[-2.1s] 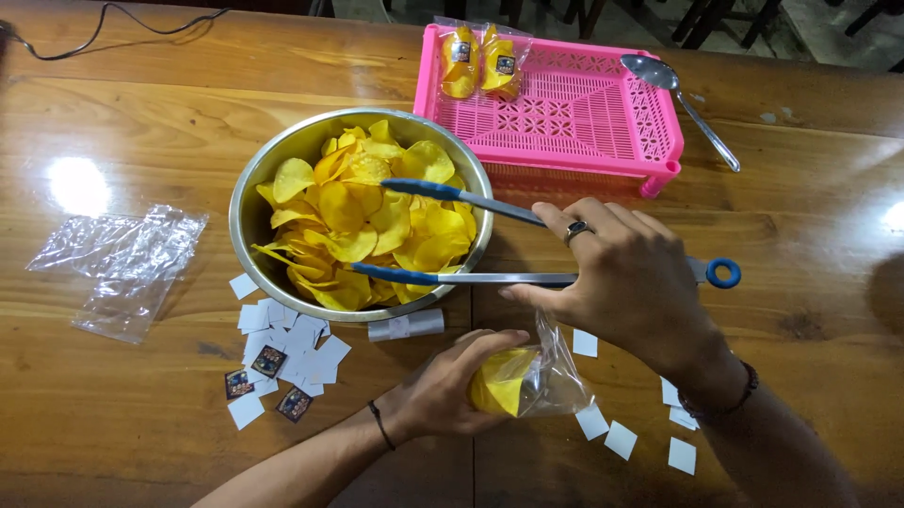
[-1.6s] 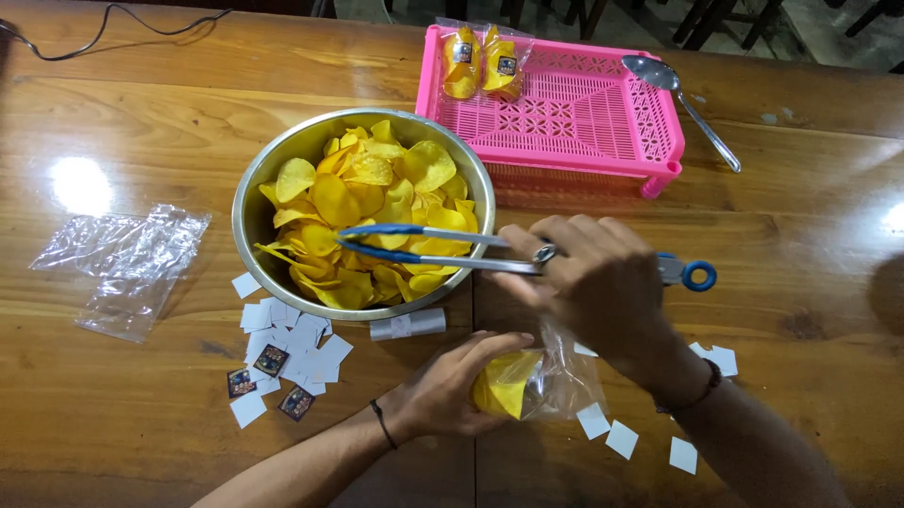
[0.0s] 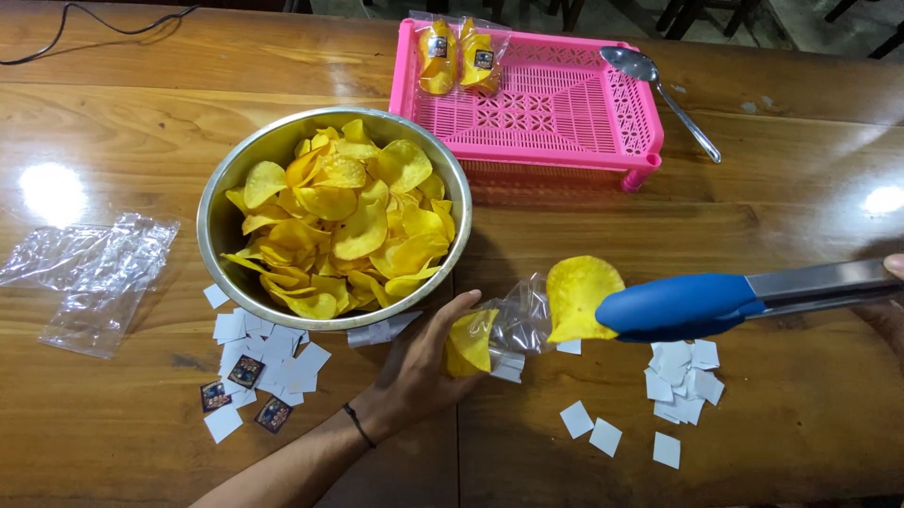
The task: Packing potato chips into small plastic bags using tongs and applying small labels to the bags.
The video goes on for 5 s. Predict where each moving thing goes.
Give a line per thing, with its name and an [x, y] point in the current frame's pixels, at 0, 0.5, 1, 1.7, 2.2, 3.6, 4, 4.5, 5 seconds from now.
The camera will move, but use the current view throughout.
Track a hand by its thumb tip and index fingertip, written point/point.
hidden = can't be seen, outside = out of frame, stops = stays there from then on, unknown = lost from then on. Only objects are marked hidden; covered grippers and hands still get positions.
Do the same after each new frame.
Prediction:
blue-tipped metal tongs: hidden hidden hidden [723, 286] [716, 323] [530, 255] [537, 225] [501, 249] [501, 249]
small clear plastic bag of chips: [494, 330] [489, 340] [489, 345] [478, 333] [471, 348] [456, 363] [464, 359] [464, 346] [468, 353]
large round potato chip: hidden hidden hidden [522, 283] [511, 323] [475, 357] [494, 380] [507, 428] [507, 428]
left hand: [492, 366]/[473, 298] [498, 379]/[481, 304] [496, 378]/[483, 300] [494, 368]/[475, 293] [502, 385]/[481, 300] [492, 385]/[480, 312] [490, 381]/[488, 314] [481, 355]/[477, 305] [486, 365]/[482, 314]

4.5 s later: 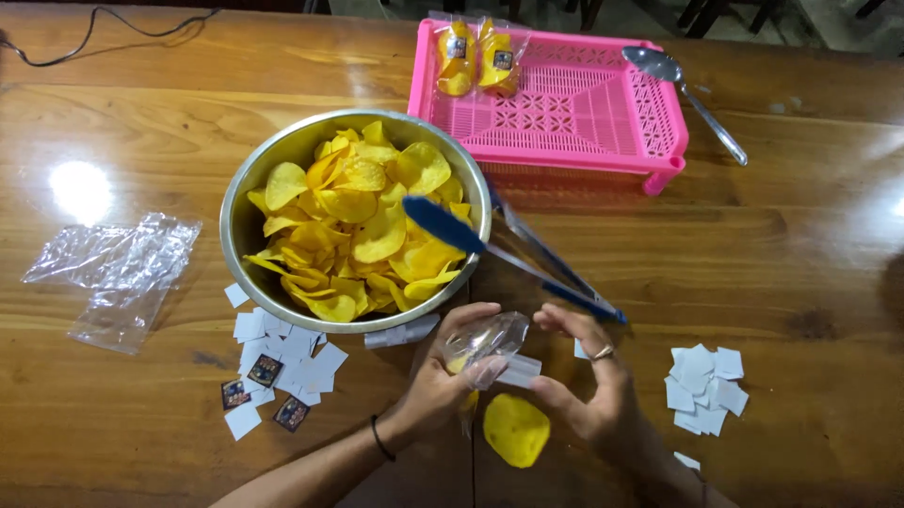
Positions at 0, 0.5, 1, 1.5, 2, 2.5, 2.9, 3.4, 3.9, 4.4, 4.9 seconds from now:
blue-tipped metal tongs: [518, 254] [518, 254] [518, 254] [535, 244] [532, 257] stops
large round potato chip: [516, 429] [516, 429] [516, 429] [516, 429] [516, 429] [516, 429] [526, 437] [506, 439] [533, 423] [542, 357] [490, 354]
left hand: [498, 363]/[494, 311] [503, 372]/[499, 321] [501, 386]/[490, 318] [506, 382]/[492, 316] [508, 385]/[492, 318] [504, 391]/[484, 313] [508, 387]/[487, 311] [507, 385]/[488, 312] [510, 380]/[483, 307] [511, 380]/[487, 309] [501, 379]/[482, 302]
right hand: [541, 370]/[547, 309] [545, 357]/[543, 342] [518, 300]/[549, 229] [548, 269]/[552, 231] [529, 287]/[553, 230] [546, 344]/[569, 267] [521, 472]/[514, 400] [506, 470]/[495, 408] [535, 420]/[533, 396] [539, 358]/[546, 326] [492, 345]/[491, 302]

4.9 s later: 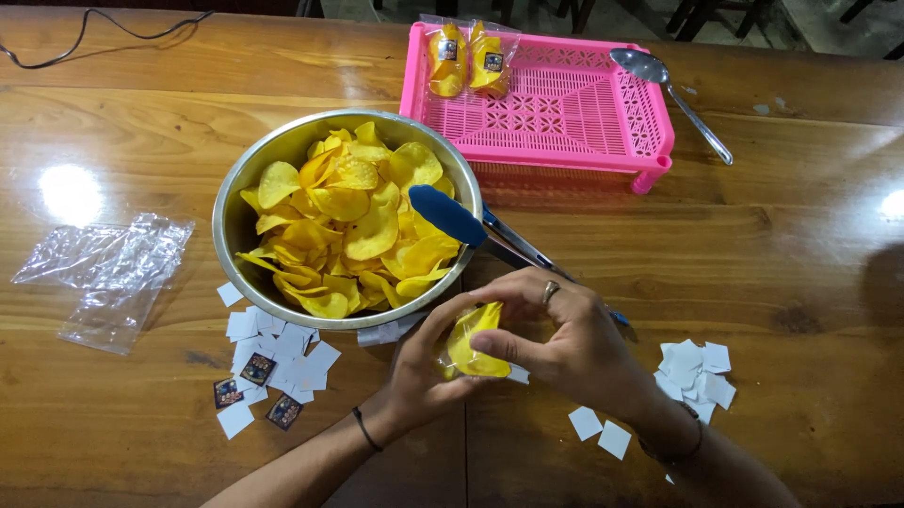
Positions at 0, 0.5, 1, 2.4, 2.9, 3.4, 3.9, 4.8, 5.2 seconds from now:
small clear plastic bag of chips: [466, 353] [450, 369] [457, 372] [471, 366] [474, 369] [479, 370] [479, 364] [488, 360] [477, 353]
large round potato chip: [477, 343] [463, 328] [469, 333] [466, 309] [460, 311] [455, 306] [449, 295] [468, 297] [466, 305]
left hand: [492, 373]/[473, 297] [469, 369]/[476, 307] [480, 386]/[481, 308] [455, 341]/[445, 314] [449, 342]/[434, 303] [446, 343]/[417, 297] [437, 329]/[406, 283] [458, 339]/[433, 300] [450, 348]/[428, 317]
right hand: [482, 337]/[481, 296] [493, 323]/[474, 283] [478, 348]/[462, 294] [511, 341]/[503, 286] [513, 336]/[498, 289] [521, 327]/[508, 305] [509, 327]/[507, 309] [514, 296]/[515, 309] [516, 308]/[516, 311]

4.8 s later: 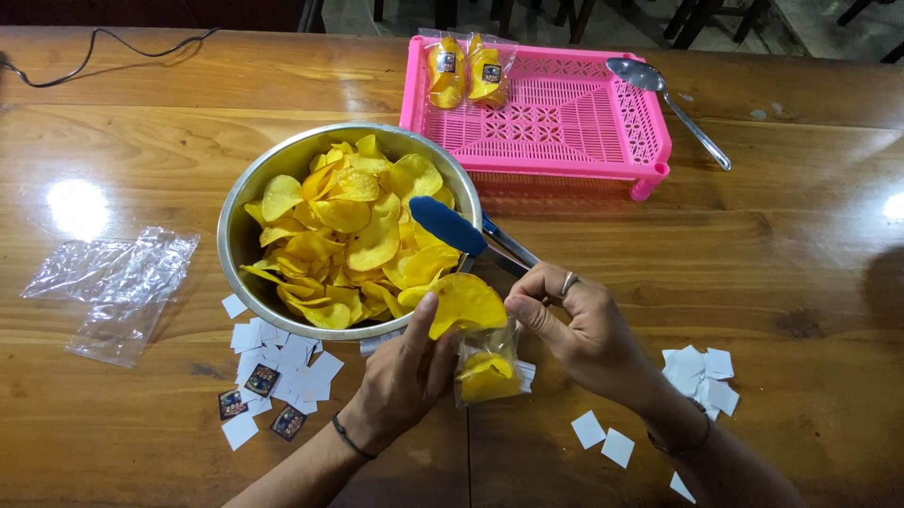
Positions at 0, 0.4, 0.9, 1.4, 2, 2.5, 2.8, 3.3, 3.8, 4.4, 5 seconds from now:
small clear plastic bag of chips: [486, 367] [475, 360] [471, 364] [473, 361] [483, 348] [487, 360] [486, 362] [480, 349] [494, 329] [489, 327] [478, 332]
large round potato chip: [465, 305] [463, 312] [455, 321] [459, 331] [475, 347] [480, 360] [482, 362] [466, 345] [496, 336] [495, 322] [482, 336]
left hand: [457, 346]/[432, 308] [449, 355]/[427, 325] [444, 354]/[407, 317] [458, 363]/[418, 347] [474, 381]/[438, 347] [508, 404]/[495, 314] [504, 390]/[508, 351] [491, 361]/[490, 326] [501, 365]/[491, 319] [494, 363]/[485, 335] [501, 372]/[473, 306]
right hand: [510, 303]/[512, 316] [513, 315]/[513, 318] [508, 320]/[504, 326] [509, 316]/[502, 321] [524, 315]/[520, 319] [537, 319]/[527, 328] [530, 309]/[520, 278] [489, 354]/[483, 352] [523, 335]/[522, 327] [503, 333]/[509, 294] [508, 331]/[505, 332]

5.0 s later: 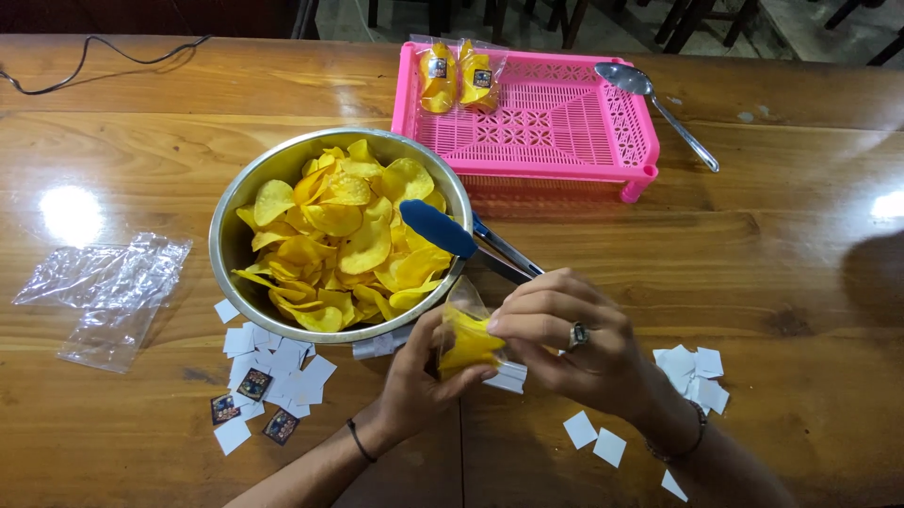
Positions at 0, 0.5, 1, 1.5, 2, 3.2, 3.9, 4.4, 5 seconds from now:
small clear plastic bag of chips: [468, 333] [459, 365] [463, 361] [470, 353] [483, 358] [466, 370] [480, 366] [492, 368] [479, 351]
large round potato chip: [472, 337] [454, 363] [466, 364] [471, 356] [486, 361] [463, 372] [478, 369] [479, 369] [471, 354]
left hand: [492, 373]/[464, 308] [485, 371]/[469, 337] [455, 367]/[441, 328] [461, 371]/[444, 314] [445, 344]/[450, 343] [490, 381]/[469, 360] [480, 381]/[477, 335] [478, 385]/[481, 330] [483, 370]/[467, 310]
right hand: [496, 332]/[492, 332] [483, 359]/[461, 345] [489, 341]/[475, 321] [495, 331]/[485, 320] [506, 327]/[517, 302] [521, 292]/[521, 234] [511, 364]/[528, 349] [523, 343]/[519, 327] [506, 381]/[518, 375]

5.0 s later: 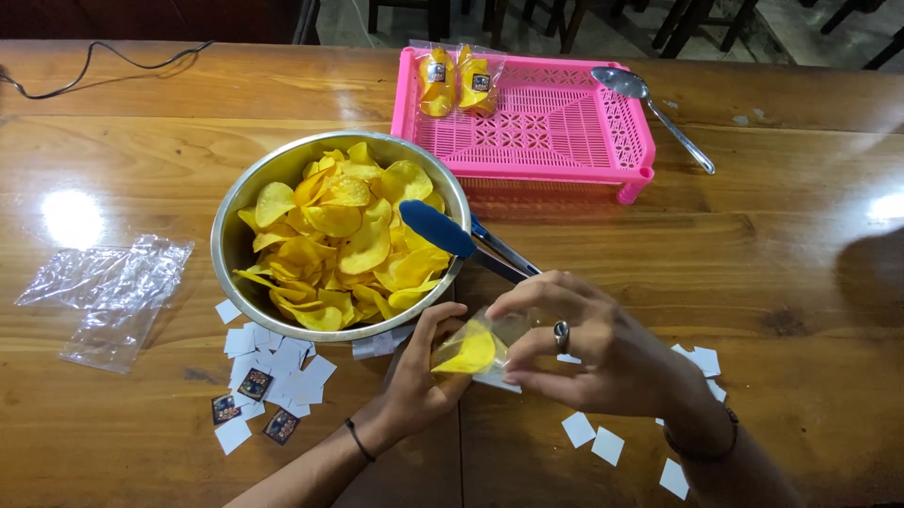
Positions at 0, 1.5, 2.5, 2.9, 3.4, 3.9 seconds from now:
blue-tipped metal tongs: [507, 262] [505, 262] [548, 250] [555, 246] [564, 240] [513, 234]
small clear plastic bag of chips: [476, 350] [490, 356] [493, 358] stops
left hand: [480, 369]/[465, 310] [475, 373]/[476, 321] [478, 377]/[481, 324] stops
right hand: [502, 378]/[513, 372] [504, 299]/[531, 297] [544, 287]/[553, 263] [561, 278]/[561, 289] [563, 263]/[567, 241] [485, 253]/[498, 207]

